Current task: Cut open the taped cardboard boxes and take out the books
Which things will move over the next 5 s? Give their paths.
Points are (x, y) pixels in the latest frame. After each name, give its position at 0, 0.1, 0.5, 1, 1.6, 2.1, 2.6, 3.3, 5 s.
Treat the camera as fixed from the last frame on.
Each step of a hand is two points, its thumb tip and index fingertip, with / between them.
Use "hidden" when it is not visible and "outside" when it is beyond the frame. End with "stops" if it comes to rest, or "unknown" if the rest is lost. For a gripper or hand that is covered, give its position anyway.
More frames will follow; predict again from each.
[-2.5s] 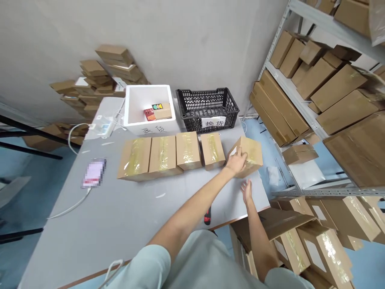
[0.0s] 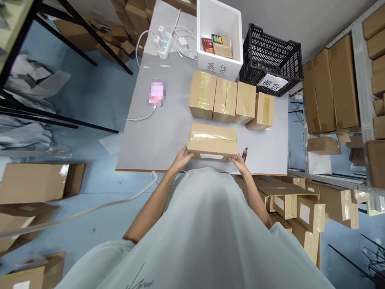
left hand: (194, 154)/(194, 145) (193, 152)/(194, 145) (194, 148)/(193, 147) (189, 152)/(193, 153) (189, 148)/(186, 141) (178, 145)/(185, 145) (180, 147)/(187, 147) (179, 152)/(185, 153) unknown
right hand: (228, 156)/(229, 149) (231, 156)/(230, 149) (230, 150)/(228, 146) (228, 160)/(226, 156) (234, 150)/(231, 145) (231, 152)/(230, 145) (229, 153)/(228, 146) (230, 156)/(228, 153) (236, 152)/(235, 150)

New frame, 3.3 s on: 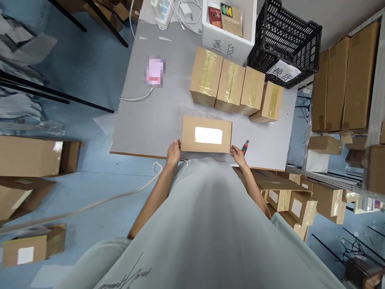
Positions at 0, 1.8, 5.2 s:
taped cardboard box with white label: (206, 134) (216, 138) (214, 139)
right hand: (230, 148)/(228, 145) (236, 145)/(236, 143) (234, 146)/(235, 148)

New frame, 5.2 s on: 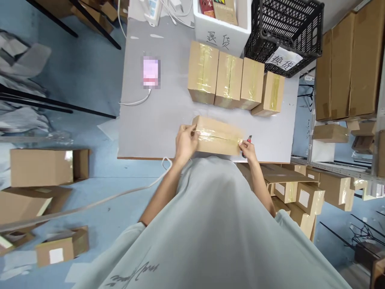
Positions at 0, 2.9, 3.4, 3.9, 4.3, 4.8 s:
red and black utility knife: (248, 141) (248, 141) (248, 141) (248, 141) (247, 143) (227, 133)
left hand: (198, 133)/(199, 125) (182, 116)/(191, 121) (187, 130)/(188, 123) (198, 139)/(193, 130) (198, 140)/(192, 131) (195, 142)/(193, 130)
right hand: (238, 142)/(238, 143) (247, 133)/(238, 132) (239, 140)/(237, 134) unknown

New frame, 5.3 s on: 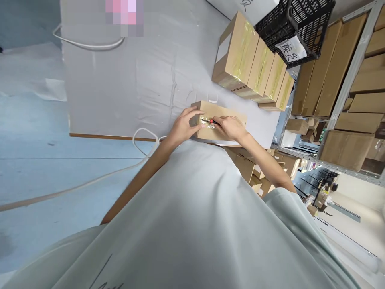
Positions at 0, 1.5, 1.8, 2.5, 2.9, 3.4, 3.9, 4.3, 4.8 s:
taped cardboard box with white label: (219, 123) (220, 122) (219, 123) (216, 123) (207, 121) (226, 122) stops
red and black utility knife: (214, 123) (249, 129) (254, 130) (256, 134) (244, 135) (256, 127) (240, 132) (219, 131) (214, 134)
left hand: (206, 126)/(204, 113) (207, 122)/(201, 113) (208, 115)/(204, 113) (204, 114)/(199, 112) (182, 104)/(172, 104) (207, 108)/(200, 99) (214, 111)/(212, 103) stops
right hand: (211, 123)/(212, 122) (247, 129)/(241, 129) (250, 131)/(244, 131) (249, 132)/(247, 133) (234, 128)/(233, 131) (246, 126)/(246, 130) (235, 133)/(233, 126) (215, 135)/(214, 126) (215, 138)/(214, 135)

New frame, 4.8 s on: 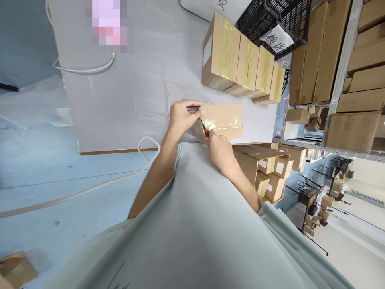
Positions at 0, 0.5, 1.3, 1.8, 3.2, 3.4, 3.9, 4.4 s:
red and black utility knife: (206, 132) (224, 131) (246, 129) (240, 125) (242, 127) (242, 125) (242, 131) (244, 136)
left hand: (204, 112)/(203, 104) (204, 112)/(203, 106) (237, 122)/(238, 118) (236, 122)/(236, 117) (239, 122)/(240, 116) (237, 122)/(240, 119) (239, 123)/(238, 118) (235, 124)/(235, 117)

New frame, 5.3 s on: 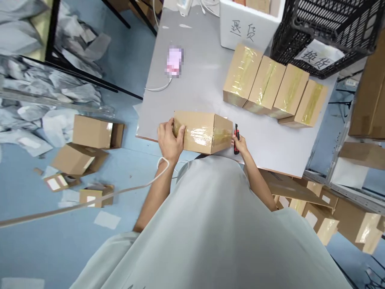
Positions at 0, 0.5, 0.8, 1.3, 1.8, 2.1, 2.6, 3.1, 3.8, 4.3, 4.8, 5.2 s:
taped cardboard box with white label: (202, 132) (224, 132) (214, 132) (215, 133) (214, 132) (218, 133) (226, 139) (218, 136) (227, 133) (232, 134) stops
red and black utility knife: (236, 138) (239, 137) (240, 137) (205, 131) (201, 130) (206, 132) (254, 145) (266, 153) (259, 145) (256, 139) stops
left hand: (183, 126)/(174, 118) (200, 122)/(203, 123) (194, 126)/(197, 119) (198, 135)/(201, 123) (197, 136)/(201, 124) (200, 135)/(204, 124) (208, 133)/(208, 125) (198, 130)/(196, 121) (201, 128)/(201, 117) (211, 132)/(215, 112) (210, 129)/(219, 112) (213, 133)/(220, 112)

